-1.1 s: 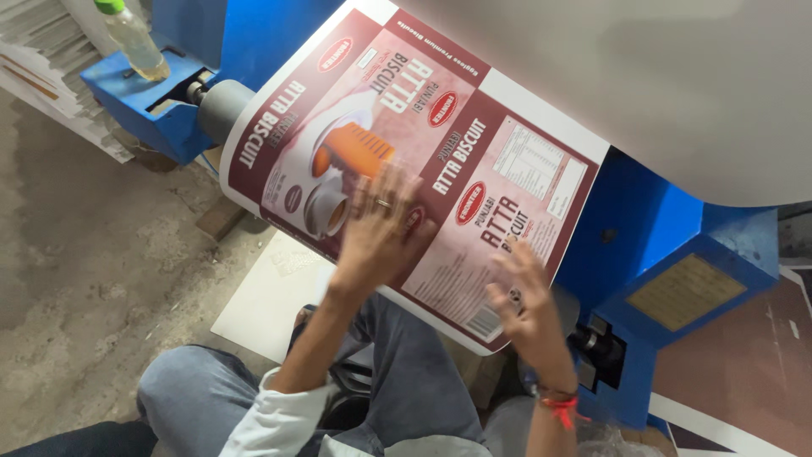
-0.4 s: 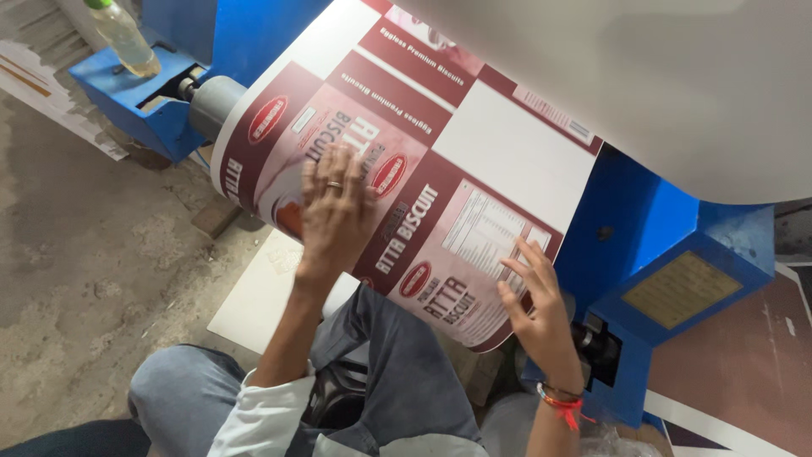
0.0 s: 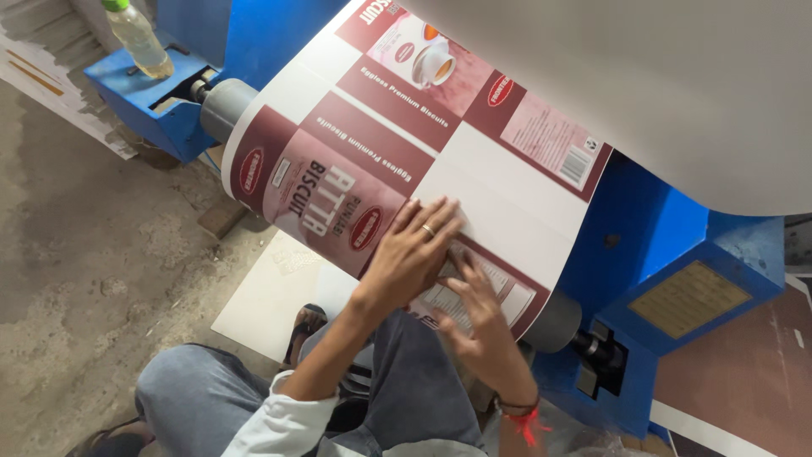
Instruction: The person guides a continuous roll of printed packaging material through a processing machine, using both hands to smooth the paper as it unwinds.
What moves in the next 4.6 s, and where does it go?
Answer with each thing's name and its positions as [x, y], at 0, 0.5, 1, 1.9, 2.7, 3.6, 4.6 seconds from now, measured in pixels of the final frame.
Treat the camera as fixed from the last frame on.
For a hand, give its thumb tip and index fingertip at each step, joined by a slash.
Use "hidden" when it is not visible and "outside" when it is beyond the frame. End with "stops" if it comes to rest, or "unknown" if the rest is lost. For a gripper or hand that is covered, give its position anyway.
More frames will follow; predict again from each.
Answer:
printed biscuit packaging paper roll: [409, 171] [409, 171] [420, 175] [418, 177] [420, 184] [419, 181] [391, 194]
left hand: [443, 249]/[461, 213] [415, 216]/[412, 185] [364, 184]/[344, 146] [445, 239]/[448, 202] [380, 189]/[371, 156] [436, 245]/[441, 204] [380, 217]/[372, 180]
right hand: [436, 312]/[442, 278] [454, 306]/[464, 261] [512, 288]/[527, 255] [444, 301]/[458, 258] [524, 257]/[535, 226] [475, 269]/[471, 233] [424, 280]/[421, 235]

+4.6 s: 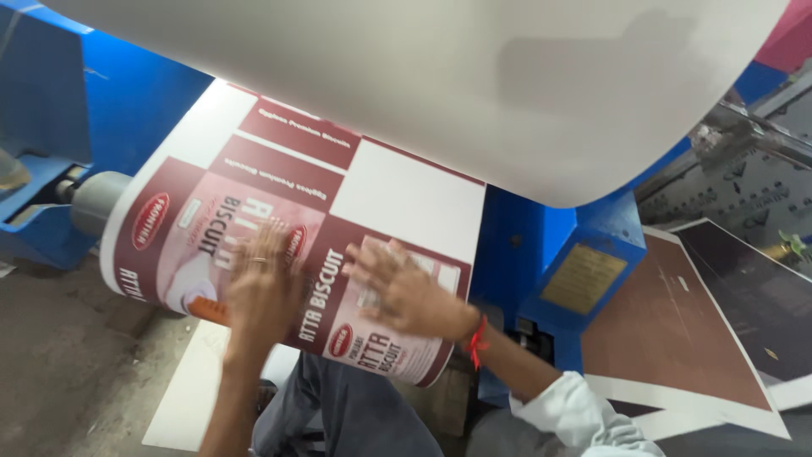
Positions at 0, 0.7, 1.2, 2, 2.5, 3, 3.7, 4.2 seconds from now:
printed biscuit packaging paper roll: [304, 235] [310, 222] [315, 219] [324, 222] [322, 223] [320, 217] [318, 218] [328, 217]
left hand: [299, 261]/[280, 227] [367, 280]/[364, 237] [376, 288]/[367, 243] [349, 265]/[335, 225] [361, 272]/[348, 229] [357, 266]/[349, 226] [361, 273]/[355, 232] [310, 249]/[290, 214]
right hand: [360, 310]/[345, 267] [361, 306]/[370, 253] [396, 297]/[408, 251] [416, 287]/[419, 241] [381, 313]/[374, 263] [394, 305]/[382, 262] [372, 309]/[364, 266] [396, 290]/[395, 247]

